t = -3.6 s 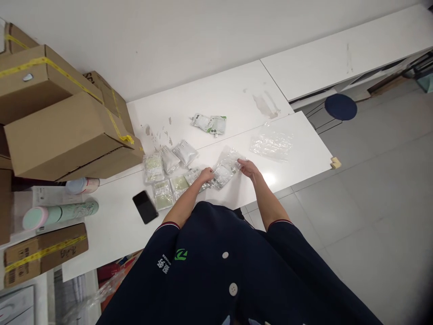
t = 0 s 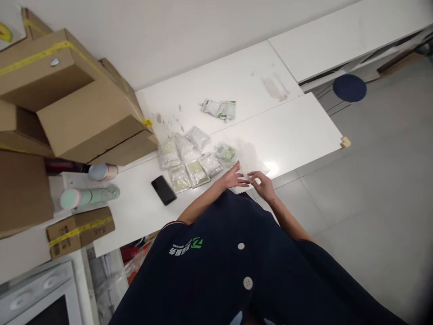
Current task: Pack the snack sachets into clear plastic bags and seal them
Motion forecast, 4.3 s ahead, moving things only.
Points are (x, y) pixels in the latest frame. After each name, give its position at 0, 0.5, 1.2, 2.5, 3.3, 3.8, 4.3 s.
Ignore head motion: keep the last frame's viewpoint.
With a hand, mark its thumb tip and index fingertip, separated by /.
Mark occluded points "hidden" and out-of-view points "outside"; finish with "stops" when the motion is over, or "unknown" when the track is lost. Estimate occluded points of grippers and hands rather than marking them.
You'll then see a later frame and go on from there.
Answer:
clear plastic bag: (252, 161) (245, 157) (265, 155) (275, 132) (286, 145) stops
left hand: (242, 164)/(246, 169) (245, 168)/(249, 164) (243, 148)/(242, 144) (258, 154)/(261, 151) (259, 165)/(264, 155) unknown
right hand: (249, 178)/(251, 180) (239, 188)/(242, 180) (284, 156)/(291, 160) (264, 154)/(266, 156) unknown

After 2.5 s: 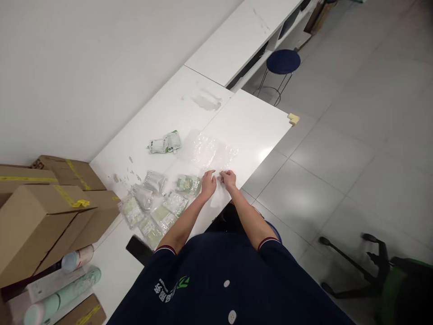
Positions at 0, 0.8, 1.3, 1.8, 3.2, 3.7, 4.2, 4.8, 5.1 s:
clear plastic bag: (211, 153) (228, 157) (230, 157) (233, 157) hidden hidden (215, 150) (210, 169) (211, 173)
clear plastic bag: hidden (254, 178) hidden hidden (277, 183) (270, 158) (255, 107) (219, 128) (219, 128)
left hand: (213, 177)/(215, 172) (223, 183)/(224, 172) unknown

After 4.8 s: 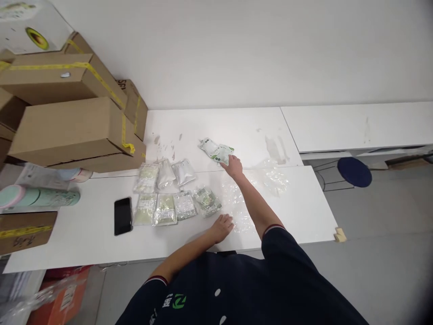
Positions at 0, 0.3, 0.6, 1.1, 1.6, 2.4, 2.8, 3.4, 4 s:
green and white snack sachet: (223, 154) (222, 155) (238, 159) (261, 201) (235, 208) (236, 216) (237, 219) (234, 211) (235, 219)
left hand: (230, 229)/(233, 225) (231, 230)/(234, 226) (233, 228)/(235, 225) (234, 231)/(240, 223) (231, 230)/(234, 226) (231, 232)/(232, 232) (234, 229)/(233, 228) (228, 210)/(227, 206) (233, 221)/(232, 222)
right hand: (221, 163)/(229, 156) (219, 166)/(222, 160) (244, 166)/(242, 166) (265, 208)/(264, 204) (246, 212)/(243, 202) (242, 216)/(238, 209) (253, 227)/(246, 223) (243, 216)/(241, 205) (251, 229)/(240, 224)

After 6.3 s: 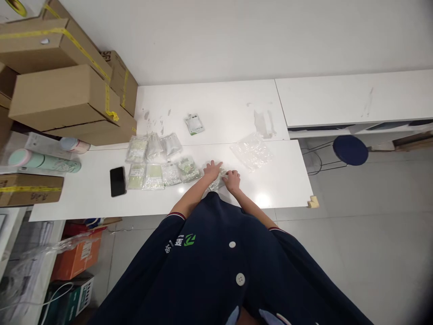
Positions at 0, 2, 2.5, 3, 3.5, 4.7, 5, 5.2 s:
green and white snack sachet: (218, 181) (206, 155) stops
green and white snack sachet: (194, 125) hidden (201, 143) (230, 169) (236, 182) (233, 179) stops
clear plastic bag: (218, 181) (206, 155) stops
clear plastic bag: (252, 151) (257, 148) (257, 137) (242, 173) (240, 171) (235, 166) stops
right hand: (225, 177)/(227, 173) (253, 156)/(250, 157) (269, 142)/(265, 150) (245, 156)/(249, 158) (239, 183)/(236, 180) (242, 180)/(240, 178) (240, 176)/(239, 168) (241, 185)/(233, 174)

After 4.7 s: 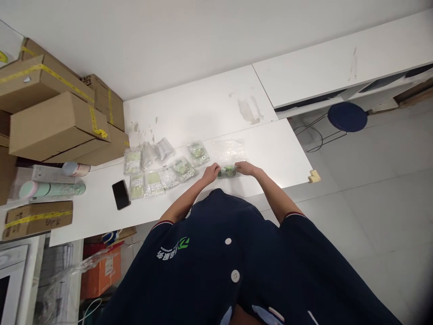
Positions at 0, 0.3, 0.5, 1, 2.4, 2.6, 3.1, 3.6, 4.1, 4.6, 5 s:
green and white snack sachet: (228, 171) (225, 169) (225, 170) (228, 176) (230, 167) (232, 171) (227, 173) (226, 178) (223, 177) (217, 185) (216, 179)
clear plastic bag: (229, 158) (226, 156) (228, 155) (227, 161) (233, 160) (233, 164) (226, 170) (225, 175) (221, 175) (213, 184) (210, 178)
left hand: (220, 169)/(220, 170) (216, 163)/(217, 165) (217, 164)/(216, 162) (223, 183)/(226, 173) (225, 170)/(232, 165) (227, 175)/(234, 165) (221, 164)/(225, 164) (222, 166)/(226, 163) (222, 172)/(227, 165) (217, 177)/(217, 179) (211, 169)/(210, 171)
right hand: (237, 169)/(235, 169) (234, 166)/(232, 159) (237, 174)/(227, 166) (237, 175)/(230, 174) (244, 157)/(247, 156) (241, 162)/(244, 164) (234, 164)/(233, 162) (237, 171)/(230, 169) (229, 175)/(230, 174) (219, 177)/(220, 178) (218, 168)/(218, 168)

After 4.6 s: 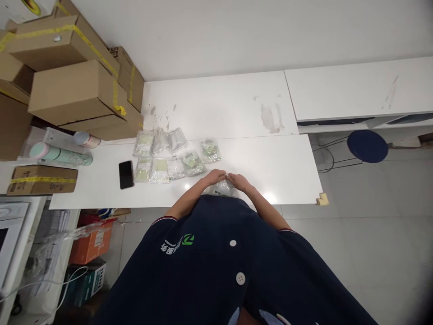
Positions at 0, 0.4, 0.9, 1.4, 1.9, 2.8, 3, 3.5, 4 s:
green and white snack sachet: (194, 163) (194, 163) (194, 163) (194, 163) (194, 163) (194, 163) (194, 163) (194, 163) (183, 162)
green and white snack sachet: (223, 186) (224, 179) (224, 165) stops
clear plastic bag: (194, 163) (194, 163) (194, 163) (194, 163) (192, 165) (213, 147) (251, 120) (255, 140) (255, 141)
clear plastic bag: (210, 150) (210, 150) (210, 150) (210, 150) (232, 130) (218, 148) (237, 114) (225, 126) (225, 126)
clear plastic bag: (223, 185) (223, 178) (233, 136) (215, 134) (237, 134) (214, 145) (258, 121) (255, 140) (255, 141)
left hand: (225, 178)/(224, 180) (221, 169)/(220, 170) (204, 158)/(203, 161) (212, 125)/(213, 131) (193, 177)/(192, 172) (200, 141)/(197, 138) (167, 153)/(168, 155) (175, 179)/(171, 180) (167, 154)/(168, 166)
right hand: (227, 178)/(228, 180) (229, 170)/(228, 170) (246, 135)/(243, 139) (218, 142)/(223, 126) (243, 145)/(244, 133) (220, 149)/(218, 134) (253, 133)/(257, 121) (254, 146)/(250, 151) (182, 179)/(182, 162)

